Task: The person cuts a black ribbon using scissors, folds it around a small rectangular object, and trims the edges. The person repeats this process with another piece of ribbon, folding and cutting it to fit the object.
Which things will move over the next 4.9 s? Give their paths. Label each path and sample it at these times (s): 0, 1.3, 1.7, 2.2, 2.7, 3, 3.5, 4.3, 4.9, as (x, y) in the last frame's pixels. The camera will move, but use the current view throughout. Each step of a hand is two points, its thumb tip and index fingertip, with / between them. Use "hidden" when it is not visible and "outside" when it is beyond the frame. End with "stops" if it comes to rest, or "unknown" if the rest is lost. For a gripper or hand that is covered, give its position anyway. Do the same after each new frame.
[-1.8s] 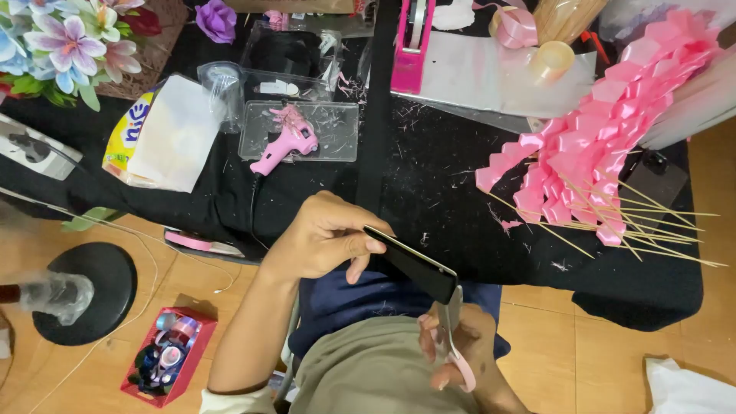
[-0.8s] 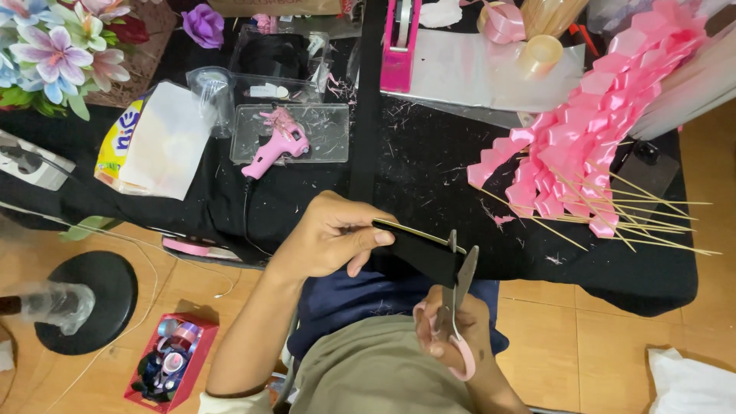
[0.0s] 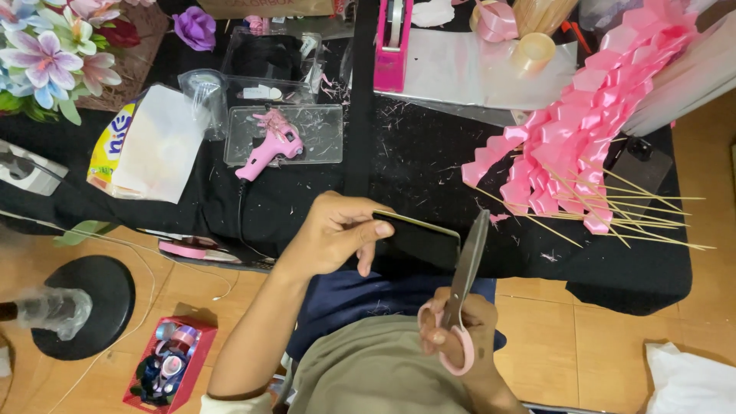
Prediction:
pink-handled scissors: (455, 299) (505, 232) (497, 247) (472, 220) (466, 219) (453, 200) (423, 184) (447, 180) (455, 216)
gold plastic card: (416, 241) (425, 224) (423, 227) (398, 219) (388, 213) (397, 231) (391, 244) (340, 225) (349, 215)
folded black ribbon bundle: (416, 245) (425, 222) (422, 225) (398, 218) (386, 211) (397, 231) (387, 241) (334, 223) (348, 214)
left hand: (390, 228)/(401, 224) (430, 235)/(444, 206) (423, 235)/(424, 214) (396, 225)/(397, 206) (372, 227)/(375, 212) (388, 234)/(392, 218) (383, 242)/(388, 230) (322, 224)/(327, 224) (337, 218)/(344, 206)
right hand: (426, 328)/(433, 318) (445, 235)/(476, 226) (438, 241)/(468, 239) (424, 242)/(447, 219) (417, 243)/(441, 208) (416, 229)/(440, 179) (399, 220)/(407, 160) (426, 222)/(428, 177) (421, 259)/(428, 228)

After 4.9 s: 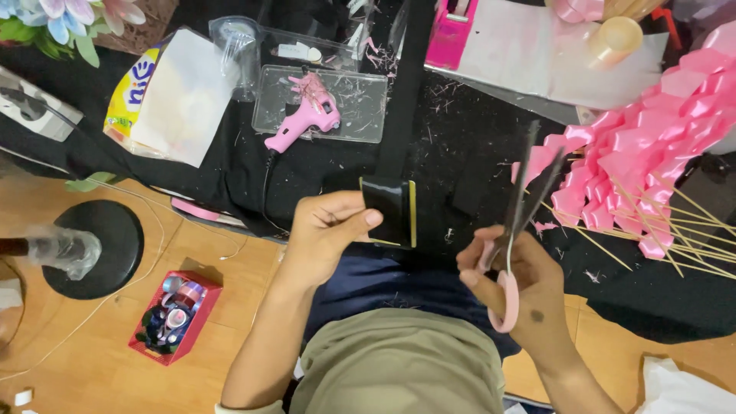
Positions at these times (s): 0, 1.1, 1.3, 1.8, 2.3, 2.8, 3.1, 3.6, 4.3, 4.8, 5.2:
pink-handled scissors: (511, 232) (470, 276) (521, 217) (484, 195) (472, 191) (470, 183) (500, 166) (448, 139) (454, 141) stops
gold plastic card: (390, 213) (392, 210) (406, 212) (432, 229) (427, 221) (432, 222) (453, 208) (445, 180) (442, 172) stops
folded black ribbon bundle: (389, 212) (392, 209) (405, 210) (432, 228) (421, 218) (420, 219) (410, 211) (384, 208) (399, 222) (400, 218) (391, 204)
left hand: (377, 215)/(384, 202) (381, 211)/(388, 204) (394, 213)/(399, 199) (421, 231)/(426, 217) (418, 218)/(423, 197) (412, 219)/(416, 203) (397, 216)/(399, 204) (377, 206)/(383, 196) (385, 220)/(393, 208) (392, 219)/(398, 214) (372, 210)/(374, 195)
right hand: (463, 274)/(477, 240) (484, 328)/(456, 303) (466, 254)/(484, 221) (445, 231)/(460, 198) (441, 223)/(458, 190) (447, 219)/(454, 183) (465, 206)/(475, 167) (450, 180)/(473, 153) (414, 215)/(418, 186) (413, 225)/(431, 231) (478, 192)/(478, 187)

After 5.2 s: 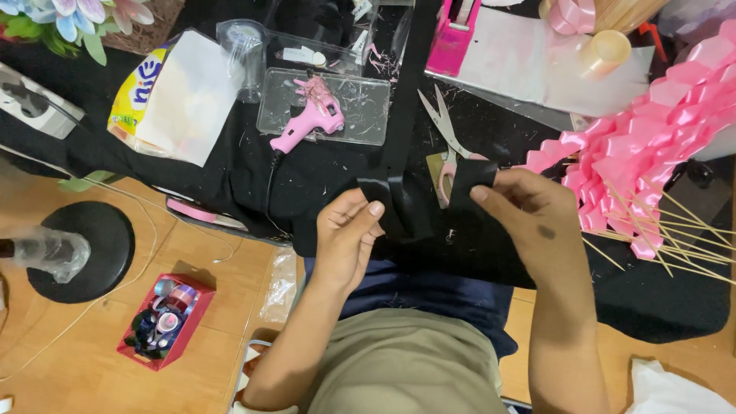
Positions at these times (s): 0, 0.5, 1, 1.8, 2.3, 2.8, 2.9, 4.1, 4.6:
folded black ribbon bundle: (393, 205) (389, 196) (419, 214) (417, 216) (427, 217) (416, 221) (415, 224) (441, 240) (437, 246)
left hand: (375, 211)/(377, 196) (371, 203)/(372, 187) (415, 215)/(415, 195) (409, 214)/(421, 190) (409, 212)/(413, 182) (405, 205)/(425, 210) (411, 208)/(421, 223) (441, 233)/(445, 248) (451, 290)/(427, 249)
right hand: (480, 193)/(480, 188) (490, 171)/(495, 160) (443, 205)/(443, 162) (442, 210)/(435, 172) (452, 205)/(442, 187) (444, 213)/(438, 190) (441, 226)/(442, 196) (469, 240)/(456, 210) (465, 250)/(452, 229)

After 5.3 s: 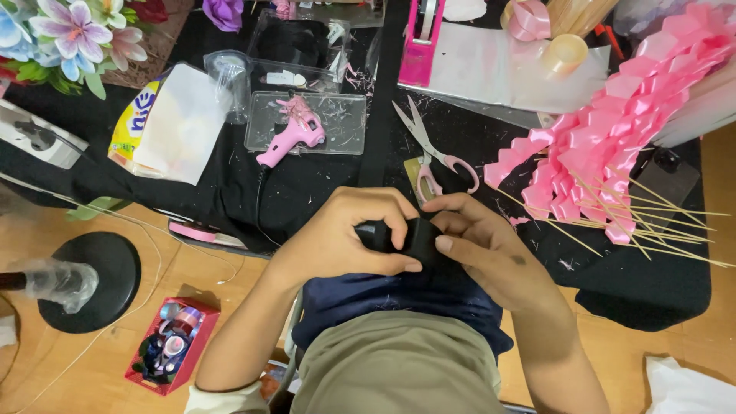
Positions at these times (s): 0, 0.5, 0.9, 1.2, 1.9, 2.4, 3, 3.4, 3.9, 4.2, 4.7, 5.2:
pink-handled scissors: (429, 148) (429, 148) (429, 148) (429, 148) (429, 148) (429, 148) (429, 148) (429, 148) (426, 148) (433, 145) (442, 201) (407, 233)
folded black ribbon bundle: (408, 239) (415, 230) (414, 232) (415, 230) (400, 214) (397, 227) (395, 223) (419, 204) (367, 200) (354, 200) (323, 175) (346, 172)
left hand: (420, 264)/(400, 248) (415, 225)/(394, 218) (423, 213)/(403, 218) (413, 203)/(402, 213) (391, 190)/(412, 179) (381, 199)/(401, 191) (384, 206)/(406, 194) (412, 214)/(432, 188) (360, 203)/(377, 195) (349, 205)/(364, 200) (312, 176)/(331, 189) (331, 174)/(345, 183)
right hand: (437, 242)/(426, 204) (426, 234)/(420, 234) (423, 236)/(419, 241) (425, 233)/(416, 235) (422, 232)/(424, 205) (397, 261)/(423, 231) (410, 246)/(407, 238) (424, 229)/(418, 234) (429, 198)/(448, 158) (437, 185)/(444, 156) (443, 263)/(414, 222) (414, 270)/(385, 247)

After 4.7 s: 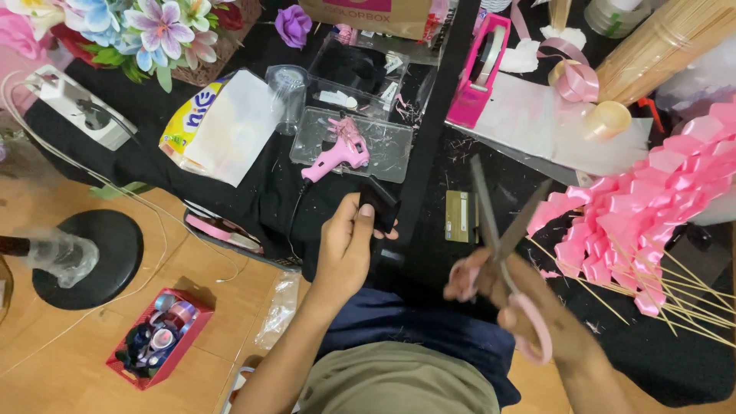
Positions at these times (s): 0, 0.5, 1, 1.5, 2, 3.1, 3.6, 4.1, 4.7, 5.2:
pink-handled scissors: (499, 253) (459, 276) (471, 274) (472, 283) (487, 284) (488, 287) (489, 294) (490, 297) (490, 292) (479, 286)
folded black ribbon bundle: (378, 205) (401, 206) (422, 228) (431, 230) (443, 234) (451, 240) (453, 238) (455, 241) stops
left hand: (368, 205)/(382, 220) (387, 206)/(397, 215) (403, 216)/(393, 234) (410, 218)/(420, 218) (422, 226)/(420, 237) (425, 229)/(433, 229) (428, 227)/(435, 225) (429, 230)/(437, 228) (430, 233)/(437, 233) (429, 236)/(432, 241)
right hand: (503, 319)/(468, 269) (468, 320)/(430, 287) (491, 305)/(440, 290) (470, 319)/(448, 312) (503, 324)/(455, 318) (504, 333)/(458, 318) (500, 343)/(455, 325) (486, 343)/(452, 326) (493, 342)/(452, 325) (485, 331)/(447, 315)

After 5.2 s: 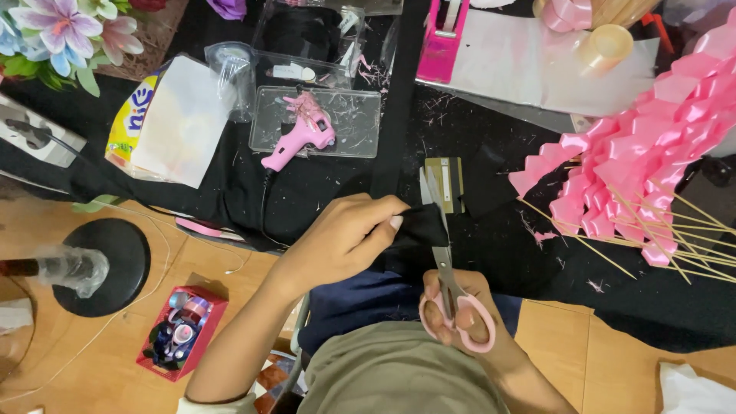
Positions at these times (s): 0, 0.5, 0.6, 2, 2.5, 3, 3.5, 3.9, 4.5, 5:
pink-handled scissors: (445, 274) (469, 168) (457, 134) (427, 98) stops
folded black ribbon bundle: (423, 227) (321, 144) (270, 78) (428, 144) (425, 151) (419, 149) (411, 145) (401, 133) (421, 159) (440, 204)
left hand: (394, 220)/(399, 224) (302, 143)/(304, 157) (246, 77)/(247, 86) (414, 159)/(416, 146) (402, 151)/(404, 143) (413, 151)/(405, 137) (392, 152)/(391, 151) (396, 142)/(410, 134) (429, 157)/(444, 170) (431, 178)/(462, 198)
right hand: (463, 317)/(426, 299) (467, 209)/(479, 178) (479, 172)/(479, 149) (435, 150)/(435, 132) (432, 154)/(436, 131) (428, 154)/(434, 129) (444, 143)/(454, 123) (416, 144)/(426, 98) (440, 180)/(431, 147) (459, 251)/(479, 202)

